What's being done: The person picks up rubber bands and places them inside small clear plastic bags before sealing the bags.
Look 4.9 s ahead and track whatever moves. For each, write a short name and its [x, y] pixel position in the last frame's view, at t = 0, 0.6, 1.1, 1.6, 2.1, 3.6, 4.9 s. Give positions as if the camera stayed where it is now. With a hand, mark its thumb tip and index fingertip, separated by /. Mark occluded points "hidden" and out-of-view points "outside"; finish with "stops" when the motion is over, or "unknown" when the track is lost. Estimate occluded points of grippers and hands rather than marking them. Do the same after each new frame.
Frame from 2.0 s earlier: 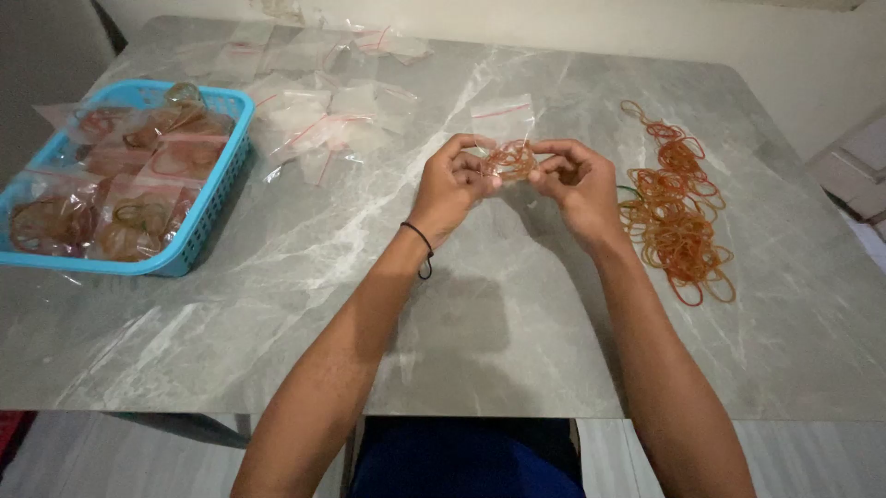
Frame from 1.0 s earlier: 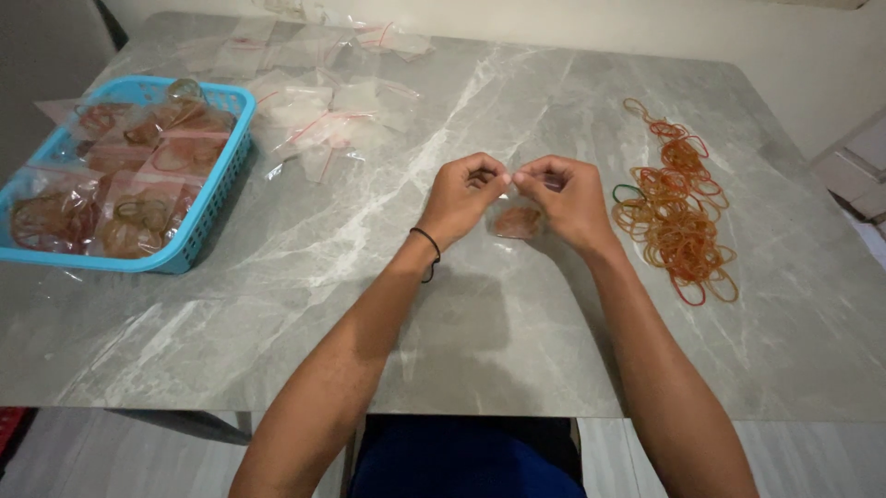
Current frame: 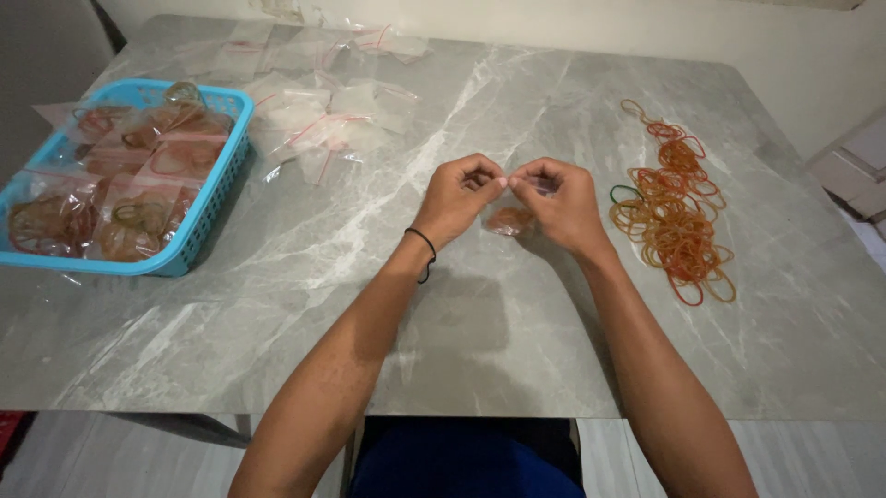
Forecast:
clear zip bag filled with rubber bands: [508, 212] [508, 211] [507, 212] [505, 214] [506, 210] [497, 203] [194, 133]
left hand: [504, 183]/[508, 176] [505, 184]/[507, 176] [504, 184]/[506, 176] [505, 186]/[506, 179] [499, 182]/[502, 177] [486, 173]/[485, 173] [208, 128]/[202, 119]
right hand: [510, 184]/[512, 179] [509, 182]/[510, 176] [509, 184]/[511, 179] [509, 187]/[509, 180] [516, 183]/[517, 177] [529, 177]/[535, 177] [515, 203]/[513, 206]

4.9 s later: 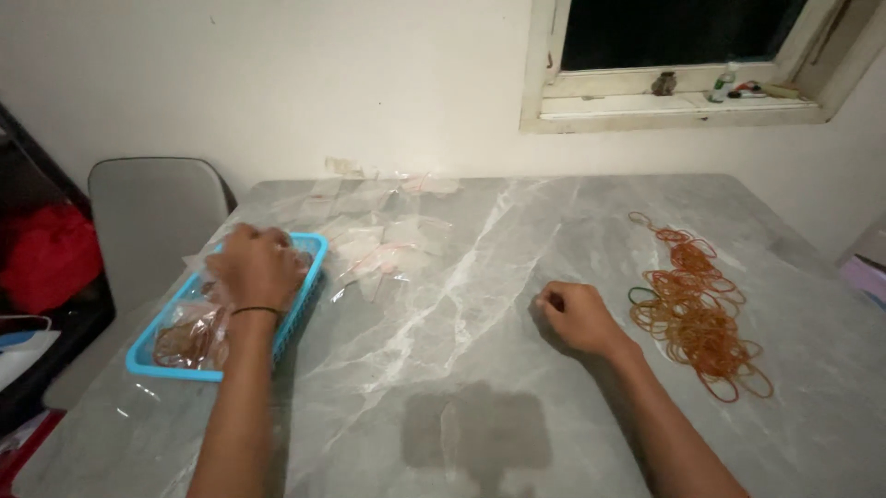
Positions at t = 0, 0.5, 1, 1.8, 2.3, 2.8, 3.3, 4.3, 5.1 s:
left hand: [294, 258]/[291, 252] [412, 261]/[420, 255] [405, 260]/[407, 262] [517, 273]/[506, 242] [519, 291]/[521, 268] [523, 283]/[512, 268] [530, 288]/[512, 268] [523, 299]/[527, 264] [513, 311]/[516, 290]
right hand: [540, 303]/[539, 305] [536, 311]/[537, 314] [536, 311]/[535, 317] [547, 283]/[546, 268] [565, 271]/[570, 249] [526, 300]/[532, 284] [537, 285]/[533, 286] [531, 302]/[527, 290] [515, 311]/[517, 288]

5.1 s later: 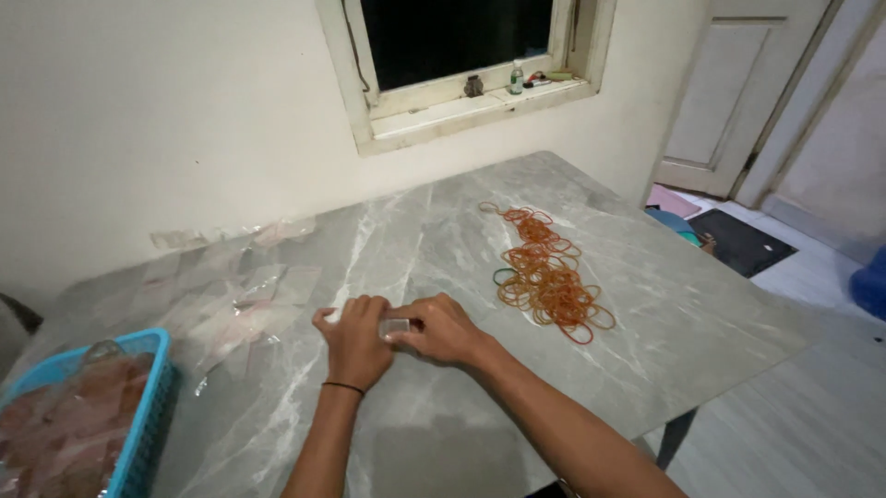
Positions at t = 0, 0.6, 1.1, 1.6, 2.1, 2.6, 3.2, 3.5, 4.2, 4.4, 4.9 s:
empty clear zip bag: [393, 328] [371, 329] [370, 330] [373, 329] [365, 327] [363, 325] [359, 329] [363, 326] [360, 324] [357, 328] [356, 333]
tan rubber band: hidden hidden hidden [482, 284] [395, 354] [384, 370] stops
tan rubber band: hidden hidden hidden hidden hidden hidden hidden [430, 291] [391, 366] stops
left hand: [391, 337]/[387, 316] [380, 335]/[371, 330] [380, 336]/[370, 331] [380, 337]/[372, 328] [372, 331]/[363, 324] [368, 333]/[361, 326] [364, 334]/[358, 326] [366, 331]/[358, 326] [364, 333]/[356, 319] [364, 331]/[354, 325] [361, 335]/[356, 328]
right hand: [386, 339]/[383, 316] [531, 259]/[558, 260] [540, 247]/[537, 243] [503, 255]/[503, 250] [402, 338]/[400, 340] [433, 304]/[436, 302] [468, 285]/[465, 276] [437, 298]/[429, 284] [445, 293]/[441, 290] [488, 272]/[489, 259] [503, 260]/[499, 259]

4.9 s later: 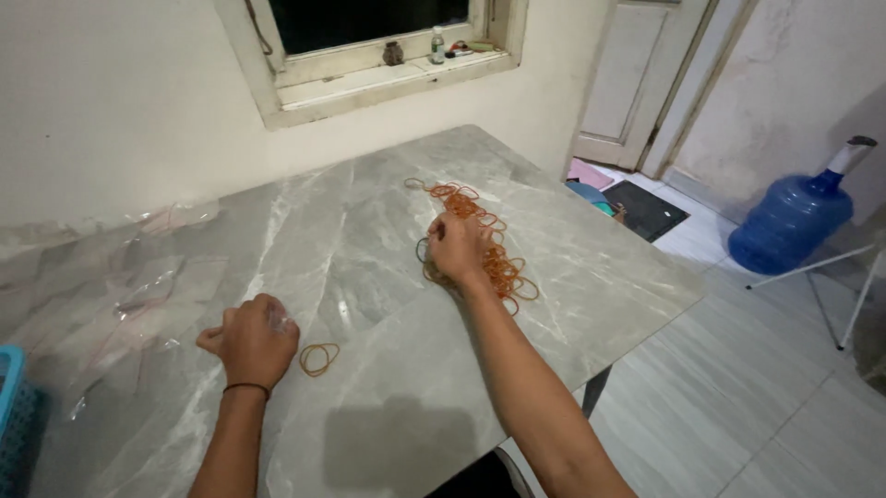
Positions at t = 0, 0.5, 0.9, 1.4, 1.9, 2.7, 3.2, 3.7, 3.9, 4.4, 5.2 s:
dark green rubber band: [425, 250] [375, 273] [331, 345] [323, 348] stops
tan rubber band: hidden hidden [421, 276] [421, 276] [386, 284] [316, 356] [316, 356] [316, 356] hidden hidden hidden
tan rubber band: hidden hidden hidden hidden hidden hidden hidden [353, 298] [324, 330] stops
right hand: [436, 235]/[431, 234] [386, 260]/[380, 254] [342, 322]/[332, 317] [430, 259]/[430, 257] [394, 266]/[397, 268] [413, 244]/[417, 244] [453, 236]/[460, 237] [349, 293]/[354, 291] [323, 340]/[326, 338] [436, 233]/[443, 234] [466, 218]/[461, 220]

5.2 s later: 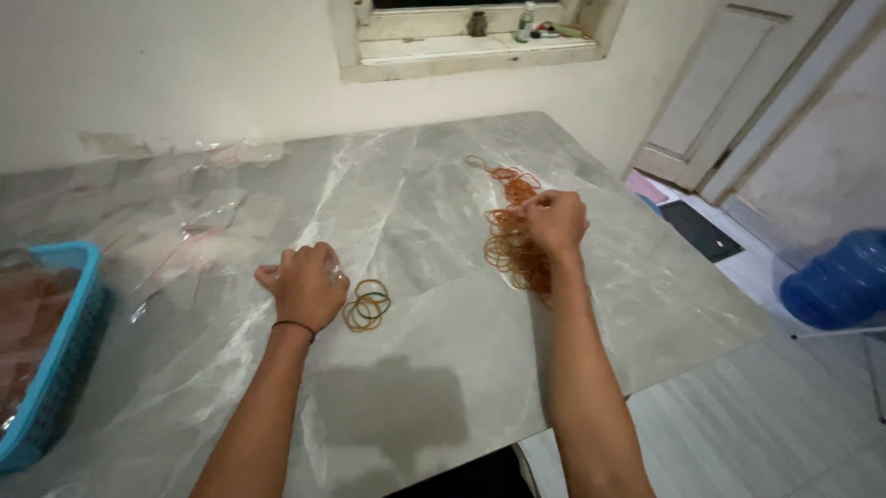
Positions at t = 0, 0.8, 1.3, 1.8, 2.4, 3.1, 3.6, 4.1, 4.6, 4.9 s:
tan rubber band: [514, 212] [368, 293] hidden hidden hidden hidden hidden hidden hidden hidden
tan rubber band: hidden hidden hidden hidden hidden hidden [495, 216] [467, 221] [370, 290] hidden
right hand: [530, 205]/[525, 206] [372, 284]/[370, 281] [477, 224]/[482, 227] [502, 224]/[512, 227] [407, 254]/[408, 259] [482, 227]/[487, 229] [510, 219]/[505, 223] [480, 209]/[478, 205] [379, 278]/[377, 274] [473, 225]/[472, 225]

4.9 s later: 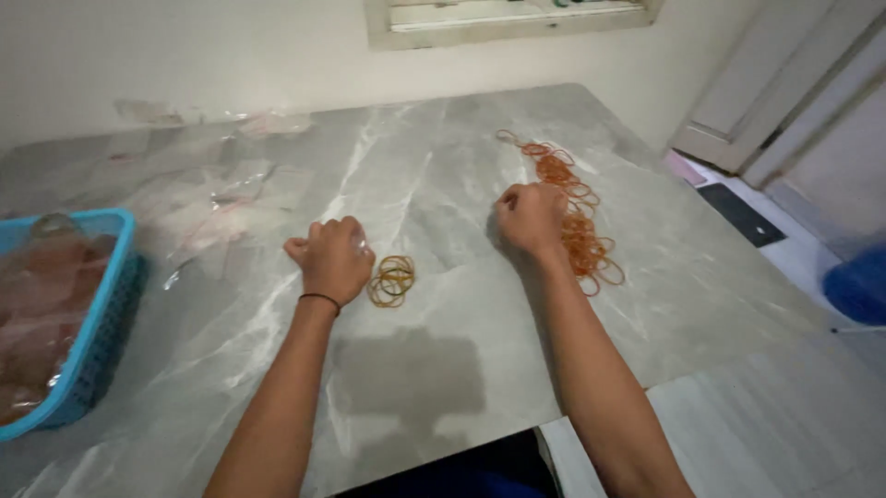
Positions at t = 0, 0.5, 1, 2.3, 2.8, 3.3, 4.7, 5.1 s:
tan rubber band: hidden hidden hidden hidden [513, 197] [436, 217] hidden hidden
left hand: [365, 253]/[359, 241] [365, 253]/[361, 244] [365, 255]/[361, 246] [365, 253]/[361, 244] [365, 253]/[361, 244] [372, 250]/[363, 234] [388, 253]/[369, 243] [387, 254]/[369, 240]
right hand: [503, 204]/[502, 204] [519, 209]/[517, 206] [515, 185]/[517, 183] [510, 204]/[515, 201] [518, 199]/[525, 203] [452, 207]/[454, 207] [415, 256]/[413, 245] [411, 245]/[415, 246]

